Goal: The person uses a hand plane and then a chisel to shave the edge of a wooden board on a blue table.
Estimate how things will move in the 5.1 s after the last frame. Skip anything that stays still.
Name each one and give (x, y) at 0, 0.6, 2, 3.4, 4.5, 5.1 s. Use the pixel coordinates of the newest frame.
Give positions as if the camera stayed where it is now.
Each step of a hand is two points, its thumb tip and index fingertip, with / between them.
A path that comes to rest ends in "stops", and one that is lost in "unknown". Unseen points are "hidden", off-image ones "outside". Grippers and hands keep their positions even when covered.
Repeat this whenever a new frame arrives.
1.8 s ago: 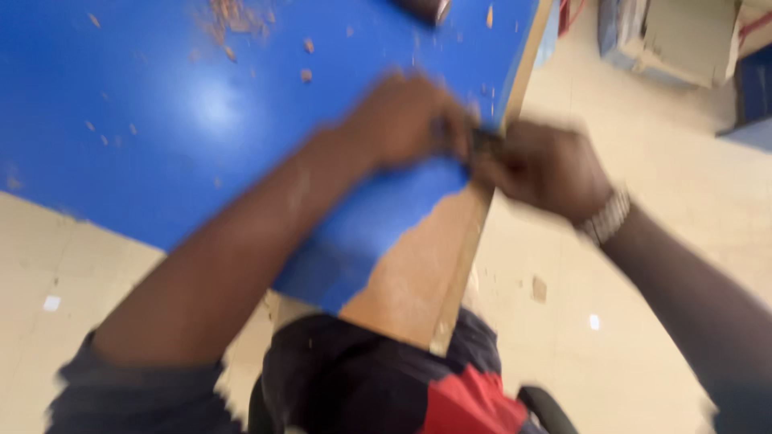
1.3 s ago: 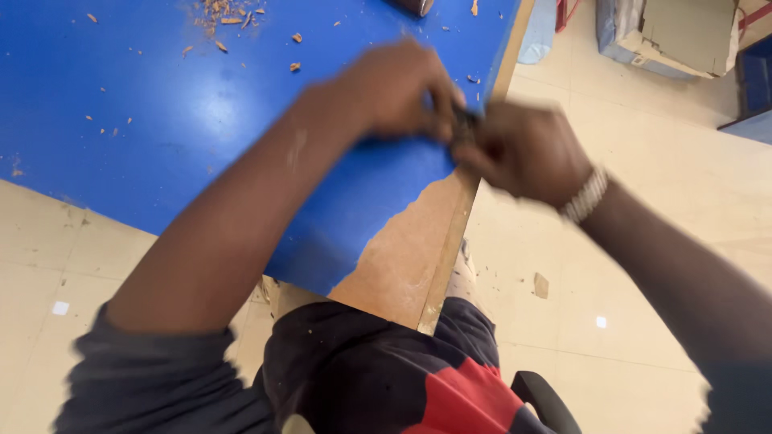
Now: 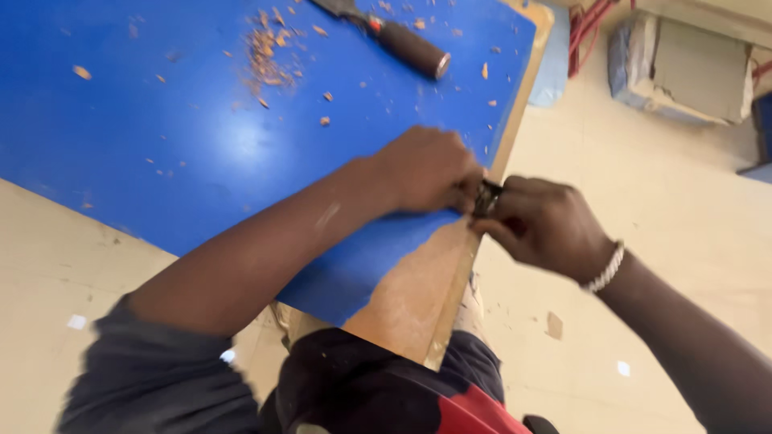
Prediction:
red and black hand plane: (486, 199) (486, 190) (499, 251) (433, 144) (460, 225) (469, 265)
left hand: (457, 194)/(463, 187) (460, 197)/(461, 187) (464, 233)/(468, 229) (418, 155)/(423, 138) (450, 287)/(461, 261) (446, 282)/(451, 271)
right hand: (476, 214)/(491, 203) (484, 205)/(506, 207) (489, 251)/(510, 251) (429, 167)/(450, 164) (465, 248)/(476, 240) (471, 300)/(483, 279)

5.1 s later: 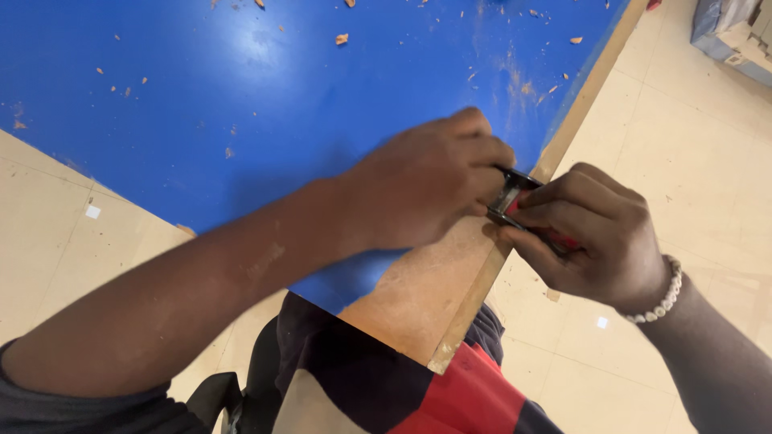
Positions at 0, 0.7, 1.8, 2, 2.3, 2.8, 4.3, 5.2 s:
red and black hand plane: (513, 200) (490, 137) (498, 89) (493, 96) (494, 98) (523, 59) outside (557, 19)
left hand: (481, 215)/(490, 203) (460, 155)/(463, 153) (464, 138)/(483, 58) (453, 104)/(450, 83) (446, 86)/(448, 75) outside/(454, 11) (490, 100)/outside (400, 158)/(391, 44)
right hand: (504, 242)/(526, 220) (479, 166)/(503, 162) outside/(566, 14) (551, 37)/(550, 37) (484, 130)/(507, 64) (527, 53)/(536, 41) outside outside

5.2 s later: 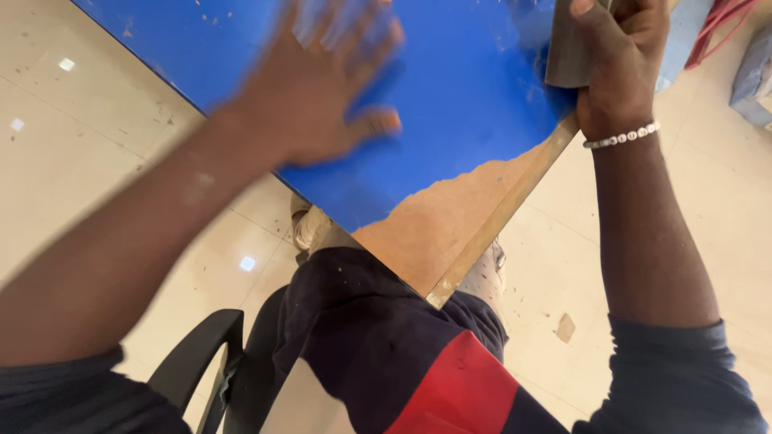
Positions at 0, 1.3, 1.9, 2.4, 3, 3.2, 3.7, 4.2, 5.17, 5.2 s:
red and black hand plane: (569, 36) (580, 78) (405, 224) (387, 223) (384, 234) (289, 152) (326, 157) (365, 198) (304, 133) (320, 158)
left hand: (415, 138)/(421, 38) (368, 168)/(351, 88) (404, 231)/(403, 207) (388, 242)/(383, 219) (387, 246)/(384, 224) (307, 178)/(301, 160) (336, 177)/(331, 143) (373, 214)/(373, 195) (305, 156)/(302, 122) (323, 179)/(319, 145)
right hand: (582, 4)/outside (594, 94)/(588, 70) (421, 246)/(429, 231) (407, 243)/(421, 231) (392, 253)/(406, 233) (320, 191)/(335, 168) (352, 188)/(370, 169) (389, 219)/(397, 197) (326, 165)/(347, 152) (350, 188)/(369, 172)

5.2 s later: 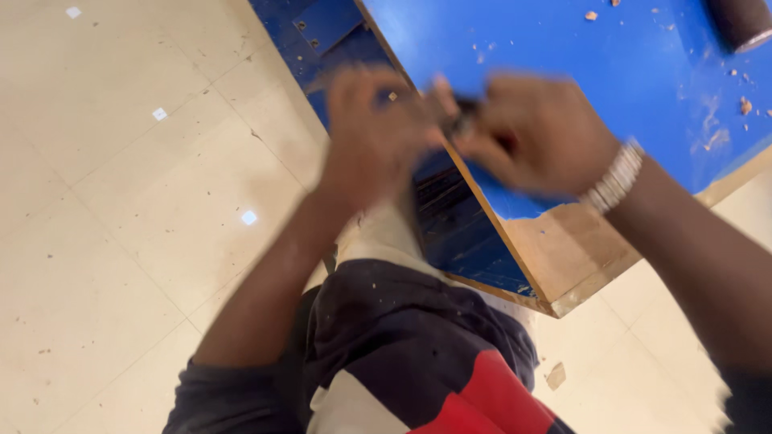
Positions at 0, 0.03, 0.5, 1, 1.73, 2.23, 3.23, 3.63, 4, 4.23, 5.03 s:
red and black hand plane: (461, 117) (474, 146) (564, 130) (613, 85) (634, 6) stops
wide chisel with dark handle: (738, 18) (738, 18) (738, 18) outside hidden hidden (751, 173) (723, 304) (732, 338) (726, 323) (730, 279)
left hand: (444, 139)/(449, 104) (458, 167)/(464, 132) (486, 143)/(503, 109) (553, 161)/(554, 80) (634, 201)/(668, 152) (617, 187)/(647, 142) (635, 137)/(729, 58) (628, 333)/(701, 250) (649, 354)/(731, 279) (704, 337)/(732, 300) (698, 284)/(684, 276)
right hand: (460, 154)/(482, 145) (478, 182)/(499, 171) (507, 167)/(524, 135) (697, 32)/outside (750, 23)/(749, 40) unknown

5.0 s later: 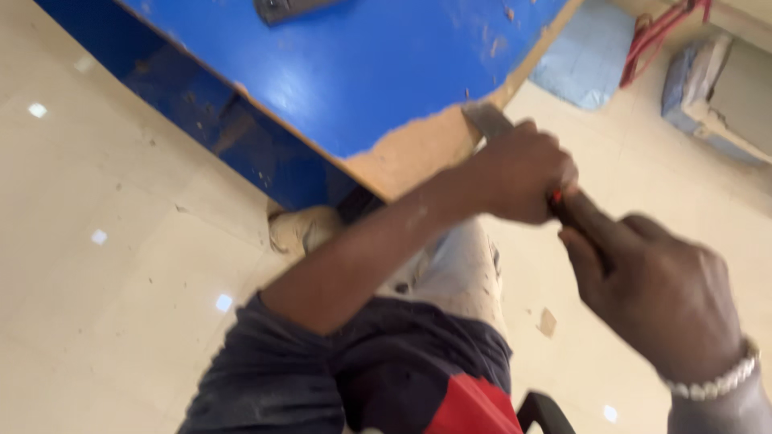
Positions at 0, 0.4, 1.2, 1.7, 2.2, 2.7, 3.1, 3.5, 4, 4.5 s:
left hand: (555, 211)/(542, 208) (553, 207)/(544, 201) (574, 220)/(556, 206) (556, 224)/(547, 206) (568, 211)/(558, 199) (556, 211)/(544, 198) (556, 209)/(547, 189) (547, 220)/(539, 198) (560, 213)/(546, 198) (556, 207)/(544, 187)
right hand: (567, 246)/(570, 199) (567, 241)/(567, 198) (573, 248)/(577, 200) (562, 245)/(566, 202) (571, 238)/(576, 194) (559, 232)/(565, 194) (555, 226)/(561, 186) (554, 232)/(560, 188) (551, 235)/(556, 193) (545, 229)/(550, 187)

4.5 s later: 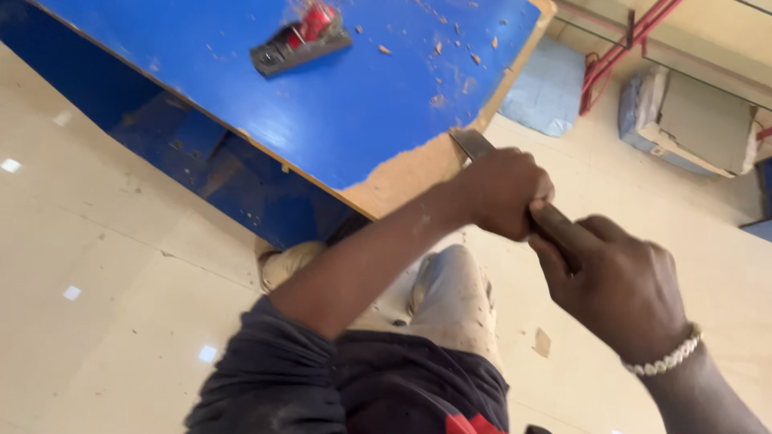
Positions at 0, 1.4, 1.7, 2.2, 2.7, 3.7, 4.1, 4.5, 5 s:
wide chisel with dark handle: (536, 211) (546, 195) (536, 189) (552, 215) (539, 178) (548, 219) (558, 222) (554, 215) (551, 207)
left hand: (541, 229)/(528, 211) (549, 220)/(543, 205) (536, 215)/(528, 201) (557, 237)/(540, 222) (535, 211)/(529, 198) (543, 229)/(530, 222) (554, 228)/(545, 218) (552, 220)/(537, 214) (551, 222)/(537, 211)
right hand: (534, 252)/(534, 213) (548, 241)/(547, 204) (539, 233)/(539, 195) (549, 264)/(547, 218) (543, 235)/(541, 192) (544, 251)/(541, 202) (560, 251)/(554, 204) (554, 256)/(551, 211) (554, 258)/(552, 214)

